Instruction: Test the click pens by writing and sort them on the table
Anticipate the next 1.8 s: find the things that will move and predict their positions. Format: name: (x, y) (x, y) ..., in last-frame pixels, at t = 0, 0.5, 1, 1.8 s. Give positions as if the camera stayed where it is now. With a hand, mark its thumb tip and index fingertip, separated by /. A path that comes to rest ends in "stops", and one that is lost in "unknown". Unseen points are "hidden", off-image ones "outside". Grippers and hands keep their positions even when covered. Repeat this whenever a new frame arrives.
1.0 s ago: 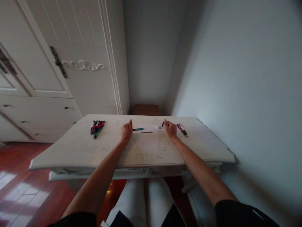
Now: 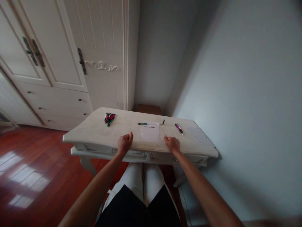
left hand: (131, 134)/(128, 143) (132, 144)/(130, 150) (133, 145)/(130, 152) (133, 156)/(131, 159)
right hand: (165, 136)/(166, 142) (166, 142)/(167, 147) (165, 145)/(166, 149) (166, 151)/(168, 157)

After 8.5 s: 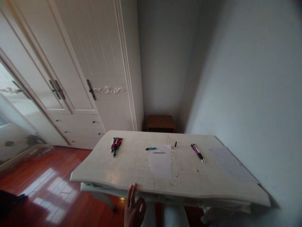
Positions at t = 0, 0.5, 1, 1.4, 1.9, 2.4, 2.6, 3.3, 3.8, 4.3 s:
teal pen barrel: (151, 149) (151, 149) (151, 149) (151, 149) (151, 146) (150, 141) (149, 139) (150, 141) stops

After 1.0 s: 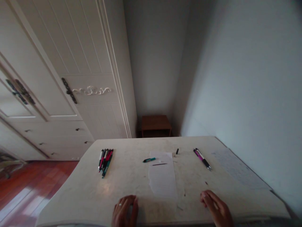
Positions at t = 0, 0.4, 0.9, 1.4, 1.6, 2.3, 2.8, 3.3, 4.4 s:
teal pen barrel: (149, 160) (149, 160) (149, 157) (149, 151) (147, 148) (148, 151) (149, 151) (150, 150) (149, 152)
left hand: (136, 198)/(137, 195) (148, 164)/(147, 157) (152, 158)/(153, 157) (150, 150)/(151, 152) (149, 148)/(149, 150) (150, 153)/(150, 150) (151, 153)/(150, 150) (150, 152)/(151, 148) (149, 156)/(151, 150)
right hand: (201, 194)/(201, 202) (190, 186)/(193, 194) (179, 174)/(184, 184) (166, 165)/(163, 164) (165, 164)/(163, 165) (165, 163)/(164, 165) (167, 160)/(165, 160) (177, 153)/(176, 153) (165, 163)/(164, 164)

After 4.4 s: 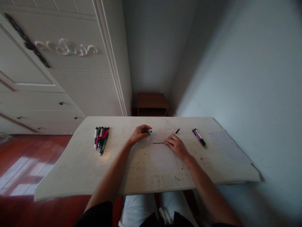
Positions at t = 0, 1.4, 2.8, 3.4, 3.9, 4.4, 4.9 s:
teal pen barrel: (148, 131) (155, 139) (155, 139) (156, 139) (153, 135) stops
left hand: (149, 135)/(151, 129) (155, 139)/(159, 139) (159, 141)/(159, 141) (158, 141)/(159, 141) (159, 136)/(158, 137) (159, 136)/(159, 136) (160, 139)/(160, 137)

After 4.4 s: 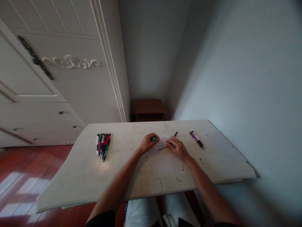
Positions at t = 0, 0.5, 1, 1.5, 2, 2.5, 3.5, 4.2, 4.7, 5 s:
thin ink refill: (163, 148) (163, 148) (163, 148) (163, 148) (162, 148) (168, 138) (166, 140) stops
right hand: (167, 143)/(166, 143) (167, 143)/(165, 142) (178, 135)/(177, 134) (171, 140)/(170, 138) (163, 148)/(160, 143) (170, 139)/(167, 136) (168, 140)/(166, 138) stops

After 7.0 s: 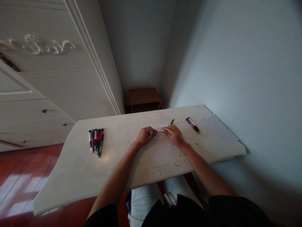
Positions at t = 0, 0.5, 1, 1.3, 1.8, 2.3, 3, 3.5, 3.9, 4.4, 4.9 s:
teal pen barrel: (151, 134) (147, 129) (146, 129) (145, 129) (146, 129) (146, 129) (146, 129) (147, 130) (148, 131) stops
left hand: (156, 133)/(157, 133) (151, 128)/(152, 128) (151, 128)/(151, 128) (150, 128)/(150, 127) (150, 128)/(151, 127) (151, 129)/(152, 128) (151, 129)/(152, 128) (152, 130)/(153, 129) (153, 131)/(154, 130) stops
right hand: (163, 131)/(161, 129) (175, 124)/(173, 123) (171, 129)/(170, 130) (173, 129)/(172, 130) (173, 128)/(171, 128) (172, 129)/(170, 129) (171, 129)/(169, 130) (168, 131)/(167, 132) stops

